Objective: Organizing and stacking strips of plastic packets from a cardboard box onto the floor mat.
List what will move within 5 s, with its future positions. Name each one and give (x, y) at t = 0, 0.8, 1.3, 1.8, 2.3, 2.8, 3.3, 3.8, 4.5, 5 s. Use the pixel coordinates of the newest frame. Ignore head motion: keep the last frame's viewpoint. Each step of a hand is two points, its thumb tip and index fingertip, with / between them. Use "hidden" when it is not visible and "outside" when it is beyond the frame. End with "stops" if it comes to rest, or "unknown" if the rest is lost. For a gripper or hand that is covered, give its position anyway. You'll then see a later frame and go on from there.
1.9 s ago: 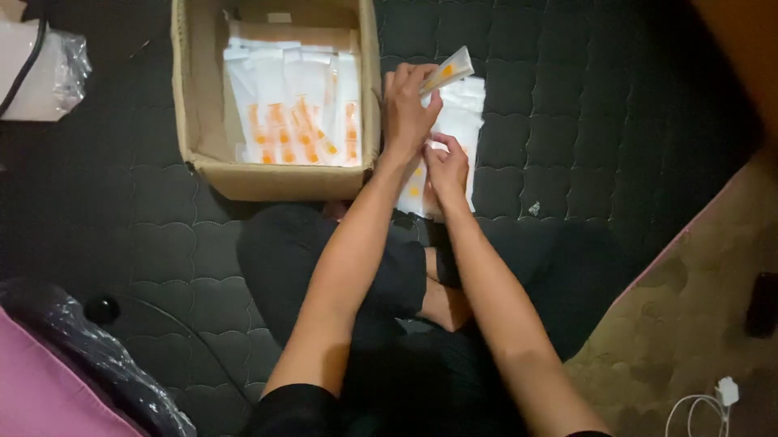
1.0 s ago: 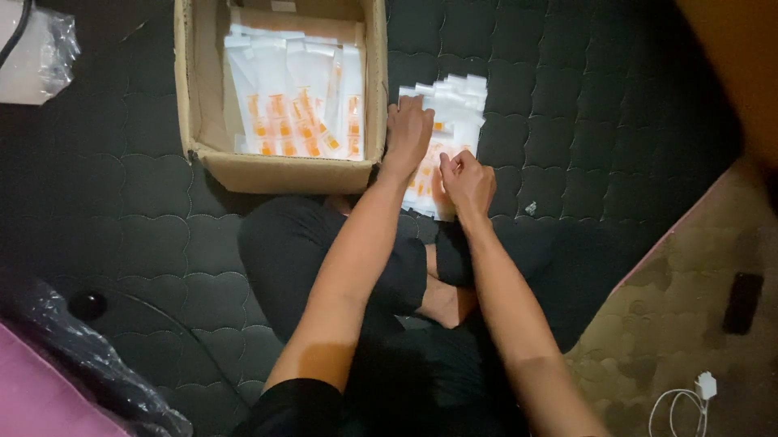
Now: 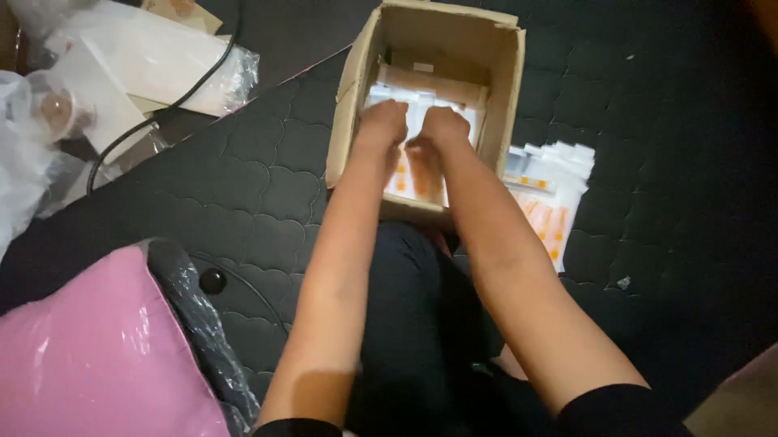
flat translucent packet strip with orange print: hidden (420, 143) (433, 131) (531, 214) (572, 310) (550, 301) (540, 296) (541, 291) (548, 276) (565, 306)
left hand: (395, 133)/(399, 120) (395, 122)/(395, 101) (395, 94)/(370, 72) (528, 176)/(524, 170) (601, 273)/(591, 273) (576, 247)/(566, 247) (573, 250)/(566, 252) (569, 244)/(561, 245) (552, 232)/(543, 234) (532, 292)/(527, 287)
right hand: (432, 137)/(431, 133) (431, 141)/(436, 140) (428, 123)/(423, 142) (534, 233)/(525, 213) (583, 296)/(578, 290) (525, 318)/(520, 320) (511, 327)/(506, 316) (511, 332)/(503, 324) (551, 333)/(539, 328) (551, 303)/(551, 294)

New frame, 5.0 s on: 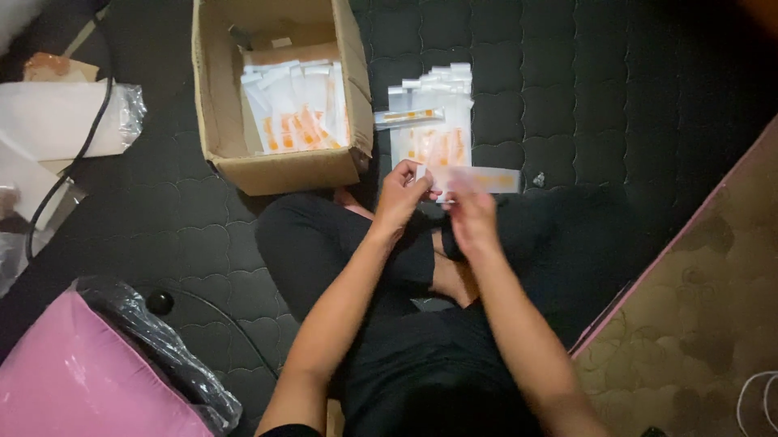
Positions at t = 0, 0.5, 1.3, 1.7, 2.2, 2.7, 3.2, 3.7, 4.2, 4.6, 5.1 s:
flat translucent packet strip with orange print: (468, 180) (470, 170) (459, 166) (460, 164) (483, 170) (456, 167) (450, 178) (450, 183) (450, 182) (449, 183) (494, 181)
left hand: (432, 177)/(429, 176) (413, 170)/(411, 177) (402, 168)/(402, 171) (405, 166)/(405, 169) (448, 223)/(449, 213) (457, 140)/(455, 140) (438, 117)/(437, 118) (444, 120)/(442, 120) (445, 120)/(442, 121) (444, 121)/(442, 121) (435, 155)/(432, 151)
right hand: (455, 181)/(457, 176) (502, 168)/(506, 175) (518, 164)/(519, 167) (520, 163)/(520, 166) (503, 125)/(506, 126) (454, 149)/(457, 152) (449, 218)/(448, 216) (447, 229)/(445, 223) (448, 226)/(445, 224) (444, 227)/(442, 224) (537, 203)/(538, 208)

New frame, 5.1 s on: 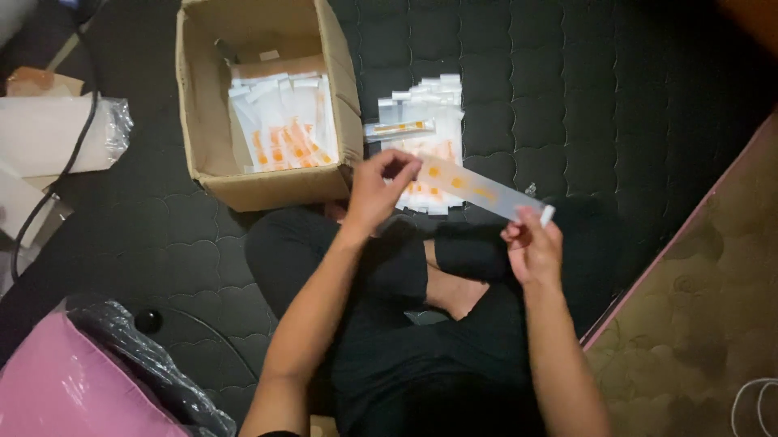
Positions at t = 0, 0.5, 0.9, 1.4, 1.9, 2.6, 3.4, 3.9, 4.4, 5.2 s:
flat translucent packet strip with orange print: (481, 191) (458, 181) (467, 179) (464, 177) (462, 178) (475, 179) (436, 182) (434, 182) (432, 185) (452, 176)
left hand: (421, 166)/(418, 162) (415, 185)/(415, 184) (401, 182)/(402, 182) (394, 180)/(395, 183) (393, 180)/(394, 182) (435, 238)/(435, 236) (434, 132)/(433, 130) (432, 134)/(430, 134) (430, 139)/(429, 137) (428, 140)/(438, 132)
right hand: (524, 210)/(526, 215) (420, 184)/(425, 190) (495, 176)/(496, 179) (498, 176)/(501, 180) (495, 177)/(497, 179) (486, 146)/(489, 147) (438, 219)/(440, 215) (438, 239)/(438, 236) (436, 247)/(433, 251) (488, 150)/(446, 155)

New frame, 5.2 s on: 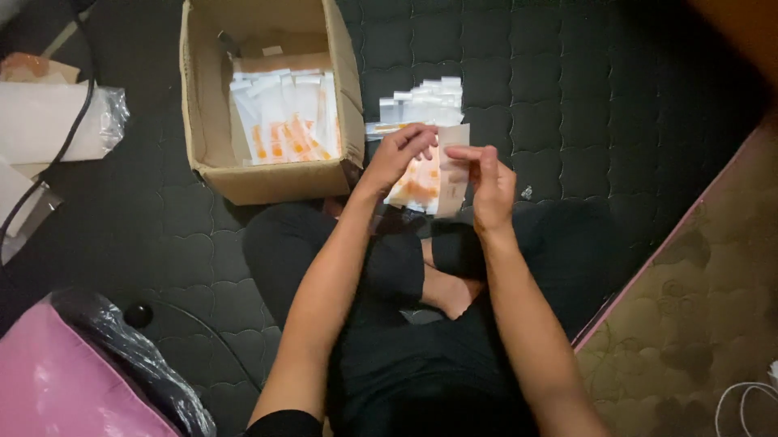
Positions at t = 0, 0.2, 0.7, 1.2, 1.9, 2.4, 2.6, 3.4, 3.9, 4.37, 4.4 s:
flat translucent packet strip with orange print: (452, 172) (440, 170) (435, 189) (435, 196) (449, 185) (474, 167) (474, 184) (456, 166) stops
left hand: (429, 136)/(438, 129) (441, 138)/(440, 141) (443, 128)/(438, 132) (442, 135)/(439, 137) (431, 126)/(431, 130) (404, 165)/(404, 163) (416, 175)/(416, 172) (393, 167)/(393, 166) stops
right hand: (489, 146)/(447, 150) (455, 149)/(436, 151) (434, 235)/(420, 235) (435, 245)/(423, 245) (457, 234)/(455, 232) (480, 190)/(489, 183) (424, 176)/(422, 182) (490, 163)/(492, 168) stops

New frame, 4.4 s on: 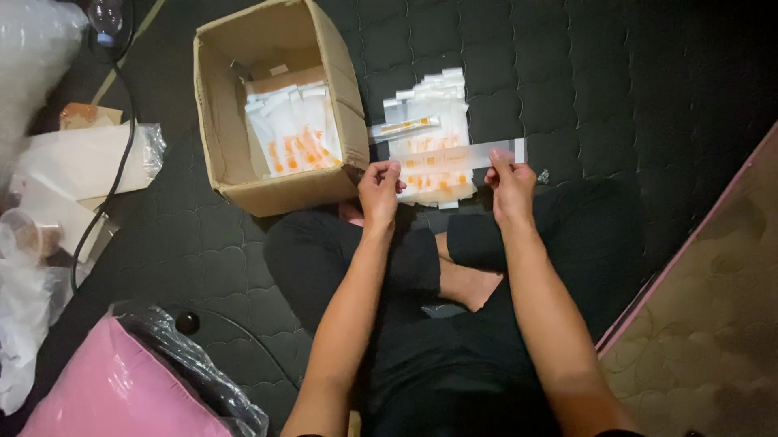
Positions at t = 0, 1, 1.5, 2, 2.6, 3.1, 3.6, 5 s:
flat translucent packet strip with orange print: (458, 158) (453, 155) (445, 172) (443, 178) (443, 180) (449, 191) (450, 163) (442, 194)
left hand: (396, 167)/(397, 166) (437, 158)/(435, 147) (437, 126)/(435, 129) (436, 132)/(435, 132) (435, 135)/(434, 134) (438, 154)/(439, 157) (434, 133)/(444, 143) (441, 137)/(441, 142)
right hand: (494, 154)/(495, 157) (449, 142)/(451, 142) (442, 189)/(446, 194) (447, 231)/(444, 234) (448, 232)/(445, 234) (444, 229)/(447, 228) (478, 136)/(441, 150) (451, 237)/(436, 241)

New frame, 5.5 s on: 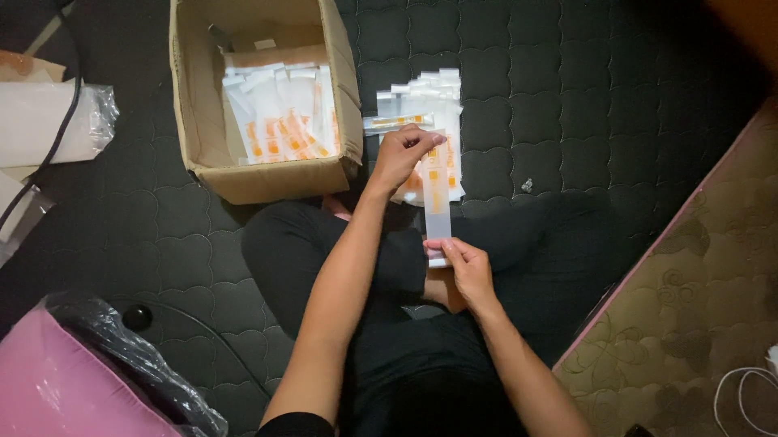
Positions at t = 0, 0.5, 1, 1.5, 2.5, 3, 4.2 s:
narrow filled clear packet with orange print: (397, 123) (397, 123) (397, 123) (397, 123) (397, 123) (397, 123) (379, 97)
flat translucent packet strip with orange print: (436, 199) (462, 175) (479, 177) (440, 171) (438, 176) (436, 176) (451, 139)
left hand: (439, 138)/(440, 142) (427, 138)/(426, 140) (416, 223)/(417, 217) (440, 152)/(438, 150) (428, 124)/(427, 124) (429, 129)/(430, 131) (401, 117)/(392, 103)
right hand: (441, 242)/(425, 245) (494, 218)/(489, 219) (513, 148)/(521, 149) (444, 149)/(446, 147) (443, 194)/(445, 184) (440, 194)/(439, 185) (456, 146)/(455, 138)

